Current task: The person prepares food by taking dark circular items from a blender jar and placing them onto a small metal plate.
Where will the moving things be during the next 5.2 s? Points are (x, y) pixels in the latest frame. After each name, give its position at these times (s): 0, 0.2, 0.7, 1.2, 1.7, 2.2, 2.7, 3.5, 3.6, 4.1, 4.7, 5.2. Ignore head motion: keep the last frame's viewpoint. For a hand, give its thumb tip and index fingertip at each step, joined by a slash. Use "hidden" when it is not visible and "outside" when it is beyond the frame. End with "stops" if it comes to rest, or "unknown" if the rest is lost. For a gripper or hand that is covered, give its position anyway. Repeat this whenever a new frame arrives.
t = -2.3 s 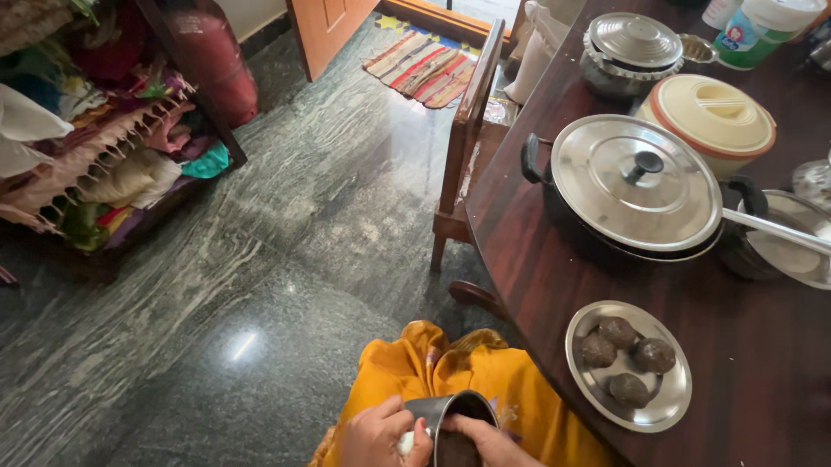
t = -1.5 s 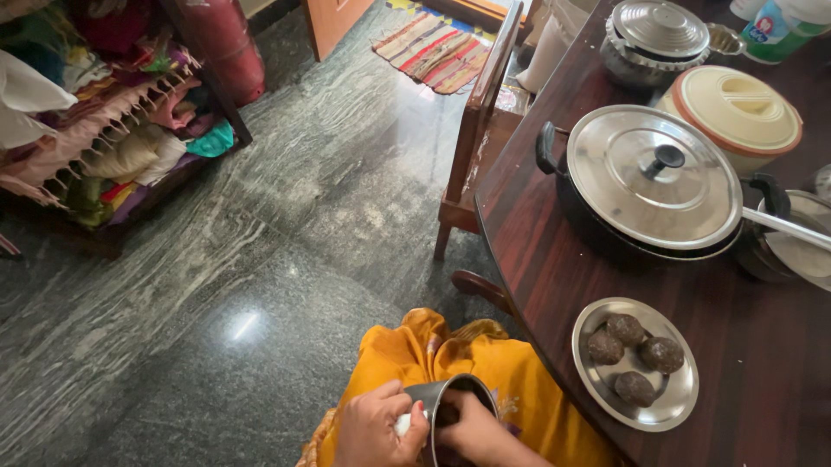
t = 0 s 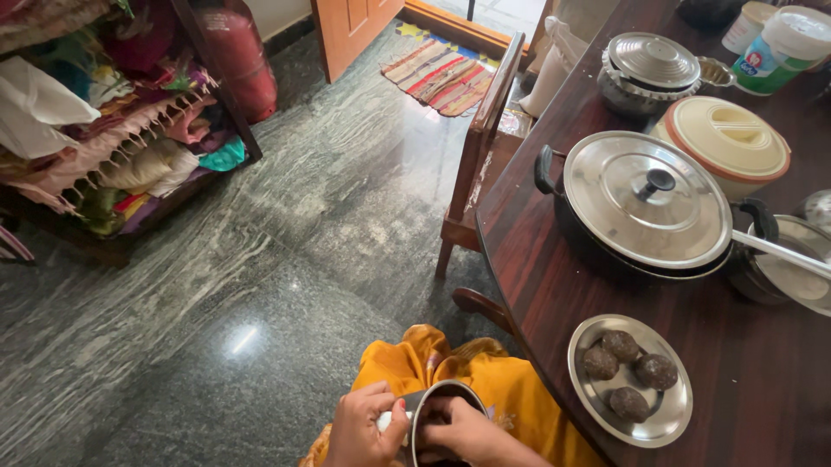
steel blender jar with white handle: (441, 422) (445, 421) (471, 344) (527, 288) (549, 273) (566, 272) (567, 270) (577, 273) (577, 272) (571, 266) (569, 266) (577, 269)
dark brown food ball: hidden hidden hidden (525, 264) (538, 265) (544, 270) (550, 267) (560, 261) (565, 262) hidden hidden (570, 251)
left hand: (402, 404)/(395, 414) (410, 403)/(391, 413) (414, 341)/(406, 369) (462, 275)/(456, 306) (488, 272)/(485, 297) (512, 269)/(494, 299) (516, 270)/(500, 299) (526, 270)/(506, 298) stops
right hand: (415, 428)/(407, 419) (416, 438)/(406, 428) (455, 339)/(474, 346) (519, 289)/(503, 256) (534, 286)/(524, 250) (562, 287)/(540, 276) (536, 275)/(560, 284) (554, 288)/(544, 258) (555, 287)/(548, 268) (544, 266)/(559, 265) (539, 250)/(560, 261) (557, 266)/(544, 253)

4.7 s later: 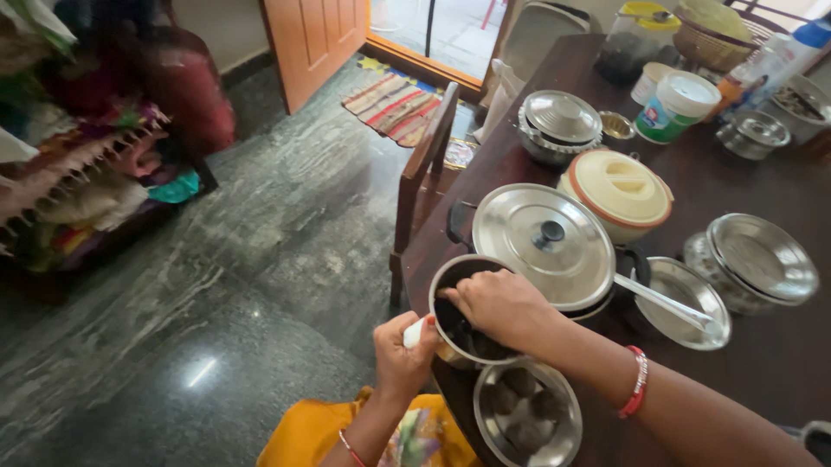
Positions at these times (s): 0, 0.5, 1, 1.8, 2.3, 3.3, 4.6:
left hand: (435, 320)/(422, 342) (435, 318)/(422, 343) (434, 318)/(421, 346) (436, 324)/(423, 348) stops
right hand: (449, 298)/(471, 308) (464, 314)/(457, 300) (466, 336)/(467, 329) (448, 315)/(475, 323) (478, 312)/(463, 299) (450, 311)/(482, 319) (474, 286)/(466, 282)

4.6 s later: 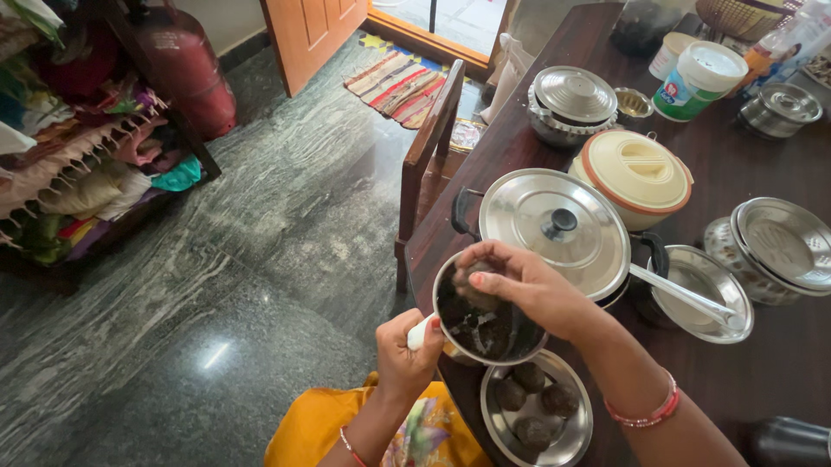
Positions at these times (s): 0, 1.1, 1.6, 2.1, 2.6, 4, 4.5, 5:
dark brown food ball: (482, 283) (518, 295) (503, 278) (527, 280) (494, 271) (555, 259) (518, 296) (504, 297)
right hand: (478, 274)/(470, 270) (508, 255)/(520, 300) (494, 287)/(470, 259) (520, 237)/(524, 275) (506, 265)/(485, 248) (590, 216)/(546, 241) (505, 259)/(513, 298) (489, 322)/(473, 288)

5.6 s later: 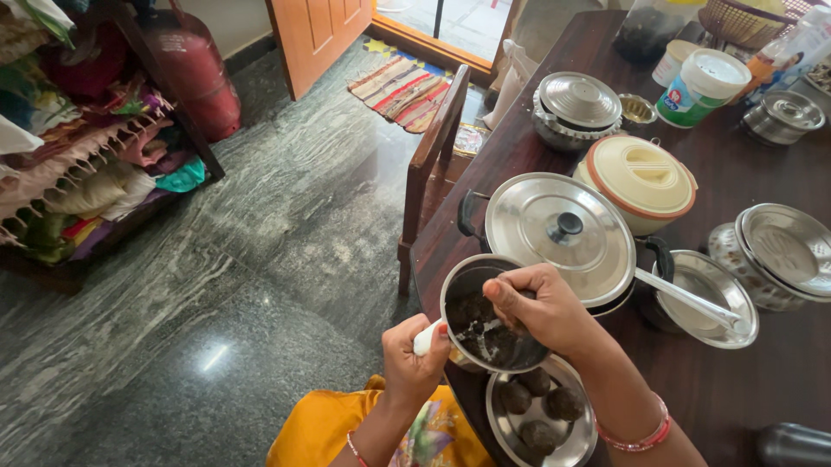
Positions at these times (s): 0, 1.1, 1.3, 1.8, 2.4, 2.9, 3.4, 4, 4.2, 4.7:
dark brown food ball: (519, 304) (501, 281) (489, 278) (542, 298) (570, 251) (523, 304) (532, 253) (508, 280) (489, 269) (535, 285)
right hand: (487, 290)/(512, 320) (499, 256)/(489, 274) (493, 290)/(478, 253) (551, 259)/(526, 294) (601, 219)/(555, 234) (514, 265)/(520, 311) (549, 256)/(514, 224) (492, 263)/(488, 285) (497, 275)/(482, 250) (543, 247)/(525, 273)

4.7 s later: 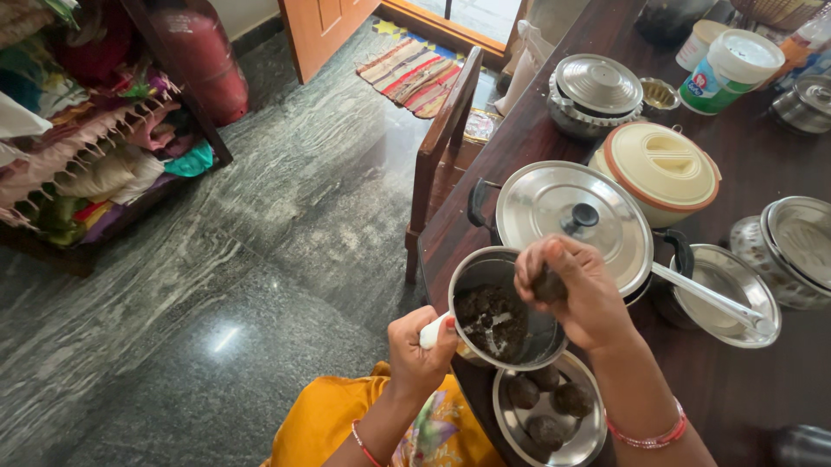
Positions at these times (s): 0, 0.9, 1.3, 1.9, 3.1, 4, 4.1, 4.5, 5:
dark brown food ball: (549, 282) (546, 289) (514, 263) (530, 287) (532, 274) (530, 264) (547, 274) (527, 275) (512, 265)
right hand: (559, 242)/(539, 268) (560, 262)/(528, 289) (513, 285)/(501, 251) (494, 281)/(507, 299) (534, 271)/(514, 243) (534, 260)/(514, 243) (576, 240)/(525, 249) (535, 249)/(512, 266) (531, 255)/(504, 252)

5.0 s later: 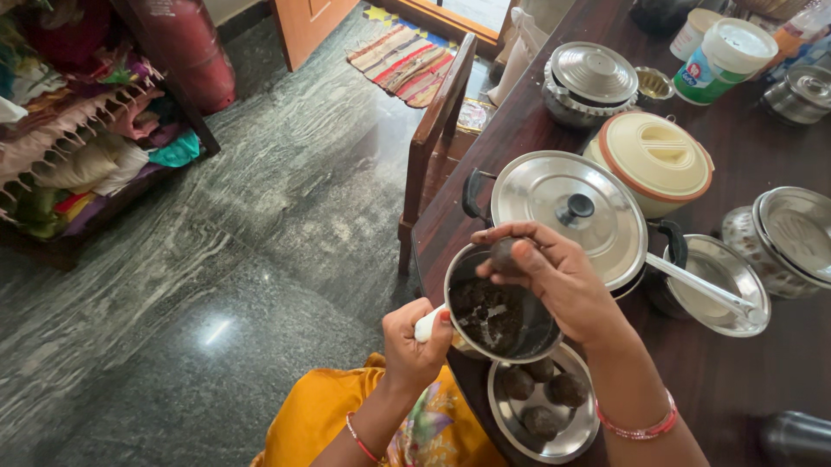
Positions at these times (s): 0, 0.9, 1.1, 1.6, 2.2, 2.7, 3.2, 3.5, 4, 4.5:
dark brown food ball: (510, 256) (527, 281) (528, 274) (549, 268) (534, 278) (541, 267) (539, 289) (529, 275) (517, 288) (523, 273)
right hand: (529, 245)/(503, 242) (502, 279)/(494, 275) (522, 253)/(503, 264) (550, 260)/(522, 263) (532, 252)/(517, 270) (528, 251)/(517, 240) (532, 253)/(527, 294) (493, 284)/(504, 266) (481, 303)/(492, 292) (497, 288)/(494, 256)

